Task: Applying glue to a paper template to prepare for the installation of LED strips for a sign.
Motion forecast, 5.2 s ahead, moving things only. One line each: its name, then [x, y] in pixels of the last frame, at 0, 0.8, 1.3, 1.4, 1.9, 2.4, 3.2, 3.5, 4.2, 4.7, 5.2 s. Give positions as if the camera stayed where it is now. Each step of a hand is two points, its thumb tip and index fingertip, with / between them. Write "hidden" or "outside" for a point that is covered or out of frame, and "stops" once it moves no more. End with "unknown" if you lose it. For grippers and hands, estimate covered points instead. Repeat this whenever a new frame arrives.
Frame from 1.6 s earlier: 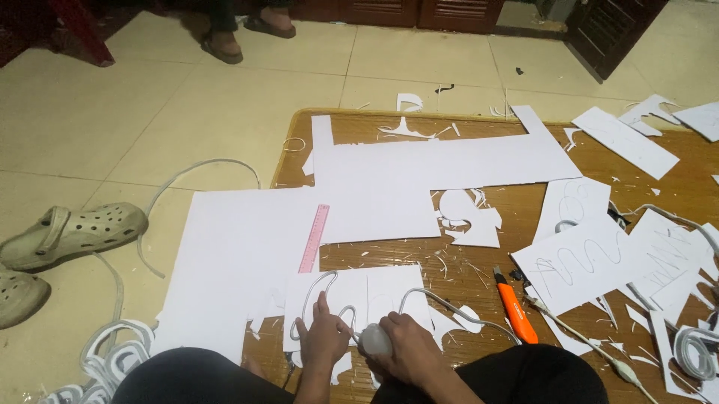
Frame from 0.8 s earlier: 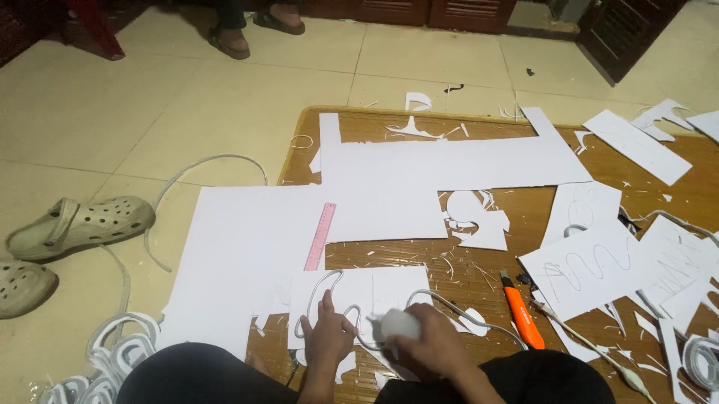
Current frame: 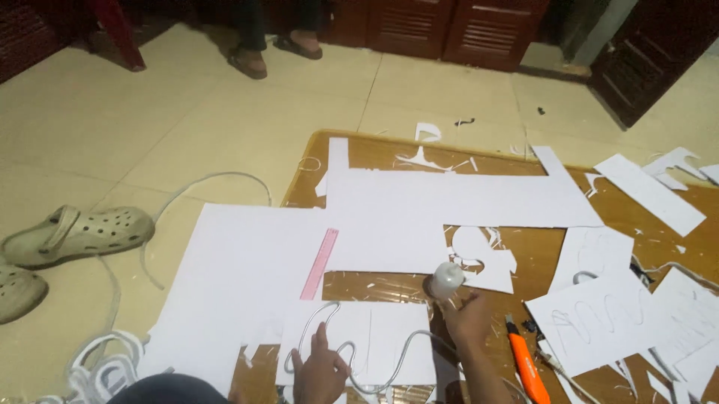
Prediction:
thin grey-white LED strip: [409, 340] [407, 332] [404, 326] [403, 326] [384, 313] [382, 314] [374, 319] [375, 317] [377, 311] stops
left hand: [343, 373]/[343, 380] [348, 367]/[342, 382] [349, 371]/[340, 368] [348, 368]/[340, 359] [348, 369]/[340, 362] [364, 371]/[342, 358] [360, 370]/[339, 347] [361, 370]/[339, 349] [359, 370]/[340, 349] [359, 372]/[339, 353] [359, 367]/[336, 345]
right hand: [440, 301]/[471, 296] [380, 380]/[370, 375] [374, 363]/[368, 353] [370, 360]/[370, 359] [371, 349]/[359, 339] [368, 350]/[365, 348] [378, 329]/[371, 320] [372, 328]/[375, 316] [373, 328]/[378, 304] [373, 332]/[382, 307] [373, 326]/[386, 304]

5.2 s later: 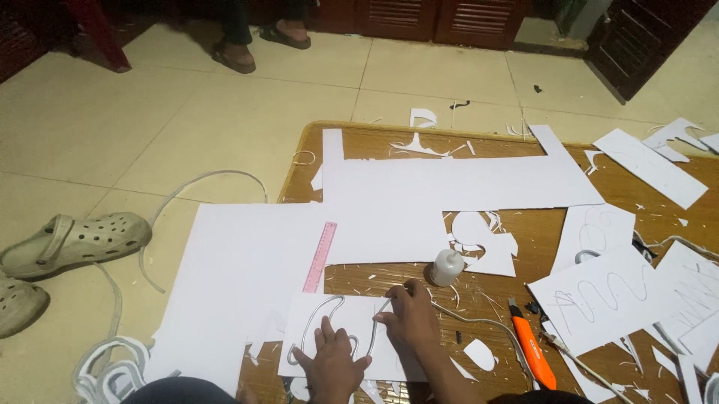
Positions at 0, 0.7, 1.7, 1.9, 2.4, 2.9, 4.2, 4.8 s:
translucent white glue bottle: [446, 267] [446, 267] [414, 323] [407, 352] [404, 363] [400, 362] [395, 363] [394, 363]
thin grey-white LED strip: [385, 305] [396, 314] [384, 341] [397, 314] stops
right hand: [377, 319]/[390, 296] [401, 302]/[410, 307] [408, 344]/[426, 312] [406, 372]/[416, 340] [403, 380]/[412, 351] [402, 379]/[408, 352] [400, 381]/[403, 354] [397, 381]/[402, 351]

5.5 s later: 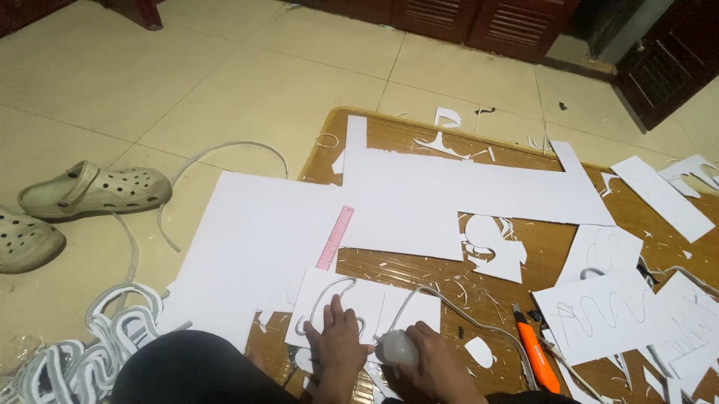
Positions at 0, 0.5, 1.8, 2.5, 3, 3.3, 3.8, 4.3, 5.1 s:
translucent white glue bottle: [399, 348] [400, 342] [416, 259] stops
thin grey-white LED strip: [406, 301] [405, 300] [406, 296] [398, 296] [393, 295] [393, 294] [392, 295] [393, 294] [383, 302]
right hand: [401, 365]/[404, 338] [388, 361]/[410, 335] [416, 296]/[418, 291] [386, 318]/[379, 312] [382, 314]/[382, 310] [379, 314]/[382, 313] [378, 312]/[384, 315] [381, 314]/[383, 314] [388, 308]/[384, 302]

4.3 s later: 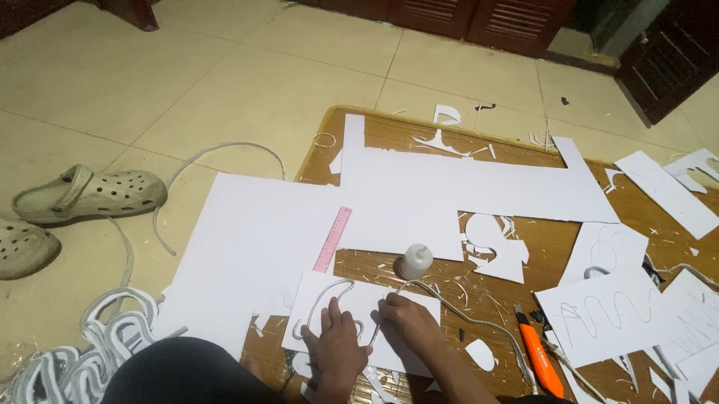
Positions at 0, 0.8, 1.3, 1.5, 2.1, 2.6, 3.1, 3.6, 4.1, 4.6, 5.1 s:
translucent white glue bottle: [416, 261] [416, 261] [416, 261] [416, 261] [416, 261] [416, 261] [416, 261] [416, 261] [416, 261] [416, 258] [418, 304]
thin grey-white LED strip: [392, 297] [382, 306] [381, 306] [381, 305] [381, 298] [381, 295] [381, 295] [375, 288] [377, 279] stops
left hand: [368, 350]/[344, 318] [369, 350]/[345, 320] [368, 349]/[344, 320] [368, 350]/[345, 319] [368, 350]/[347, 324] [372, 345]/[348, 326] [373, 345]/[349, 327] [371, 343]/[371, 300] [373, 340]/[375, 303] [366, 336]/[368, 305] [371, 339]/[368, 302]
right hand: [380, 318]/[382, 318] [387, 312]/[383, 306] [379, 316]/[382, 304] [377, 316]/[382, 304] [378, 311]/[383, 293] [377, 318]/[384, 290] [377, 317]/[381, 292] [385, 285]/[372, 280] [388, 290]/[380, 290] [398, 264]/[416, 246] [413, 319]/[428, 295]

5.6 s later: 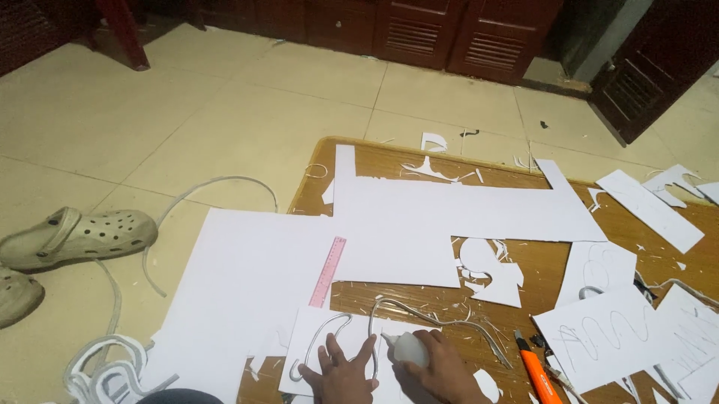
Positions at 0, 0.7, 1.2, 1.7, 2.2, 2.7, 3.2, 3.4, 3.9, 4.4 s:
right hand: [407, 365]/[415, 337] [405, 357]/[414, 331] [401, 358]/[413, 332] [402, 359]/[411, 337] [402, 358]/[411, 333] [400, 359]/[410, 335] [401, 370]/[407, 344] [398, 373]/[407, 346] [400, 367]/[409, 344] [404, 349]/[414, 322]

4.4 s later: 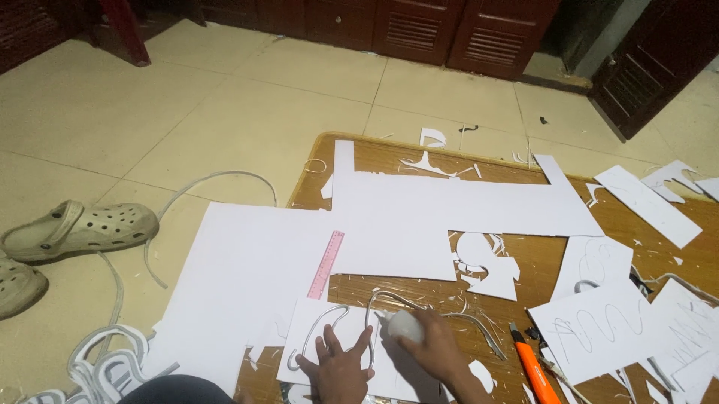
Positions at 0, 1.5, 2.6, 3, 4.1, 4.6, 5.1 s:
translucent white glue bottle: [403, 328] [430, 282] stops
thin grey-white LED strip: [370, 302] [368, 308] [377, 316] stops
left hand: [366, 368]/[367, 328] [366, 369]/[365, 328] [364, 363]/[369, 329] [366, 362]/[371, 330] [369, 366]/[370, 333] [369, 371]/[341, 315] [365, 375]/[342, 316]
right hand: [400, 339]/[411, 314] [372, 308]/[371, 305] [374, 318]/[380, 307] [374, 319]/[379, 308] [378, 314]/[378, 303] [374, 319]/[380, 295] [374, 318]/[381, 293]

